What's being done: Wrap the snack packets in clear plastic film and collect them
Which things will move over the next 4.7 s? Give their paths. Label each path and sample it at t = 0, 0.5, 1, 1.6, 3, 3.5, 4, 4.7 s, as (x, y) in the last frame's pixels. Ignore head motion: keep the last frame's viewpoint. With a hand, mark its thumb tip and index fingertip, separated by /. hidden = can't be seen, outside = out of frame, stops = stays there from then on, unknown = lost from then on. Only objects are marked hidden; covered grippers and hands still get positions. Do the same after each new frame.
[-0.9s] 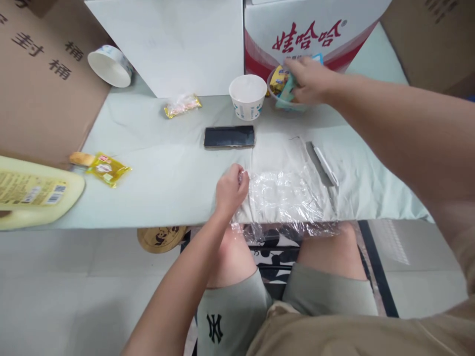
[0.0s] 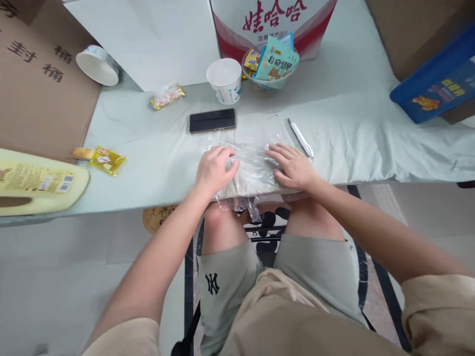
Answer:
clear plastic film sheet: (252, 170) (251, 172) (254, 179) (263, 170) (254, 156) (254, 158) (257, 172) (254, 162)
left hand: (233, 159)/(233, 155) (224, 175)/(229, 170) (217, 172)/(218, 161) (228, 146)/(228, 136) (241, 148)/(242, 151) (232, 159)/(230, 157) (240, 158)/(240, 167) (244, 163)/(239, 155)
right hand: (275, 170)/(265, 153) (277, 165)/(272, 165) (290, 174)/(291, 166) (305, 169)/(301, 167) (261, 152)/(267, 157) (273, 154)/(271, 159) (272, 153)/(265, 155) (268, 156)/(279, 131)

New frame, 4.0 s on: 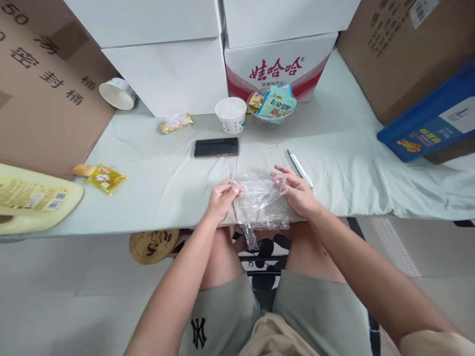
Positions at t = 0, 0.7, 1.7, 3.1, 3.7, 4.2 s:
clear plastic film sheet: (260, 200) (257, 190) (253, 199) (259, 187) (255, 187) (253, 167)
left hand: (244, 186)/(243, 194) (248, 191)/(243, 181) (237, 187)/(237, 185) (243, 192)/(234, 174) (239, 185)/(226, 174) (249, 162)/(245, 170)
right hand: (275, 183)/(268, 183) (271, 185)/(282, 161) (274, 187)/(269, 187) (315, 291)/(316, 292) (271, 188)/(275, 192) (283, 188)/(277, 188)

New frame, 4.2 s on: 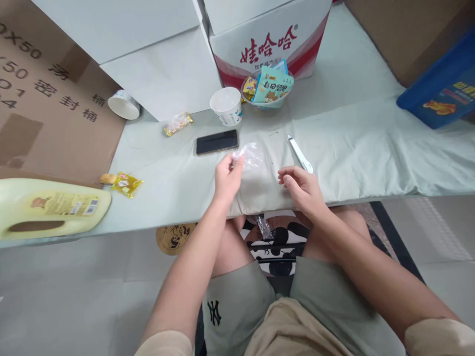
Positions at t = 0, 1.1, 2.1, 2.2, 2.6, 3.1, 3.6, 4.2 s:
yellow snack bar packet: (177, 125) hidden (181, 123) (176, 129) (208, 155) (254, 175) (257, 174) (263, 177)
clear plastic film sheet: (177, 122) hidden (178, 122) (173, 128) (207, 153) (254, 171) (256, 171) (259, 174)
white utility knife: (301, 154) (301, 154) (301, 154) (301, 154) (301, 154) (301, 154) (299, 152) (269, 175)
left hand: (244, 153)/(242, 162) (231, 114)/(226, 113) (182, 133)/(172, 122) (175, 138)/(166, 126) (206, 164)/(200, 153) (247, 191)/(248, 171) (257, 192)/(257, 176) (261, 192)/(261, 178)
right hand: (281, 176)/(276, 176) (282, 180)/(278, 185) (271, 184)/(272, 190) (272, 185)/(273, 190) (273, 186)/(273, 189) (274, 186)/(273, 188) (299, 163)/(301, 155) (280, 184)/(284, 198)

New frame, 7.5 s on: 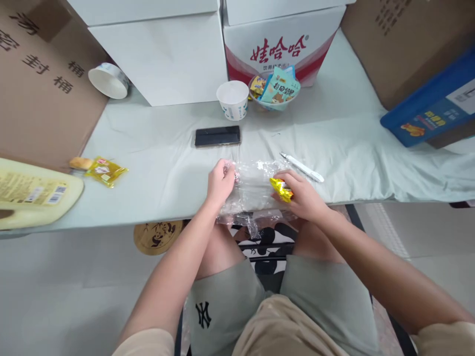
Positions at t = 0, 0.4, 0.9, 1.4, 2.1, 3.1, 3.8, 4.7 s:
yellow snack bar packet: (281, 188) (298, 82) (262, 87) stops
clear plastic film sheet: (255, 190) (264, 191) (263, 189) (264, 190) (240, 189) (251, 186) (262, 194) (244, 203)
left hand: (234, 167)/(234, 172) (232, 172)/(231, 176) (230, 174)/(229, 179) (230, 172)/(229, 176) (218, 168)/(219, 166) (236, 194)/(234, 176) (233, 179)/(233, 181) (241, 175)/(243, 179)
right hand: (275, 194)/(271, 185) (293, 104)/(293, 81) (266, 68)/(273, 74) (284, 101)/(278, 100) (274, 197)/(268, 178) (276, 197)/(272, 178) (287, 189)/(283, 192) (262, 206)/(264, 201)

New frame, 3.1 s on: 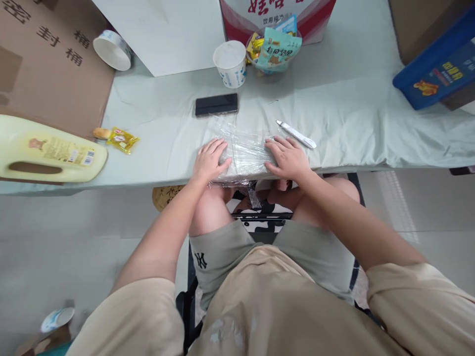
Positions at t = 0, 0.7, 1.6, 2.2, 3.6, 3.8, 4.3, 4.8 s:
clear plastic film sheet: (243, 153) (250, 158) (232, 164) (242, 147) (243, 143) (246, 147) (246, 135) (235, 130)
left hand: (229, 160)/(228, 144) (223, 143)/(223, 145) (226, 136)/(231, 142) (234, 146)/(239, 145) (235, 142)/(235, 139) (226, 139)/(230, 138) (228, 135)/(224, 130) (228, 125)/(236, 131)
right hand: (265, 162)/(263, 146) (273, 153)/(271, 158) (247, 167)/(252, 164) (249, 142)/(250, 141) unknown

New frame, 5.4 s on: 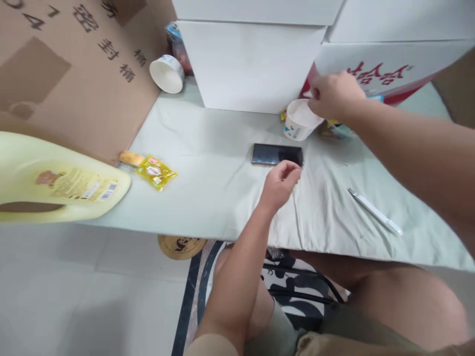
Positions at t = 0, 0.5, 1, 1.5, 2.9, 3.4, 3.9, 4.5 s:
white paper cup with blue print: (167, 74) (167, 74) (167, 74) (167, 74) (167, 74) (167, 74) (169, 92) (147, 119)
clear bag of blue and pink snacks: (178, 46) (178, 46) (178, 46) (178, 46) (178, 46) (191, 50) (181, 62) (153, 76)
left hand: (301, 169)/(301, 173) (295, 172)/(295, 177) (298, 177)/(300, 183) (312, 176)/(313, 183) (254, 183)/(254, 192) unknown

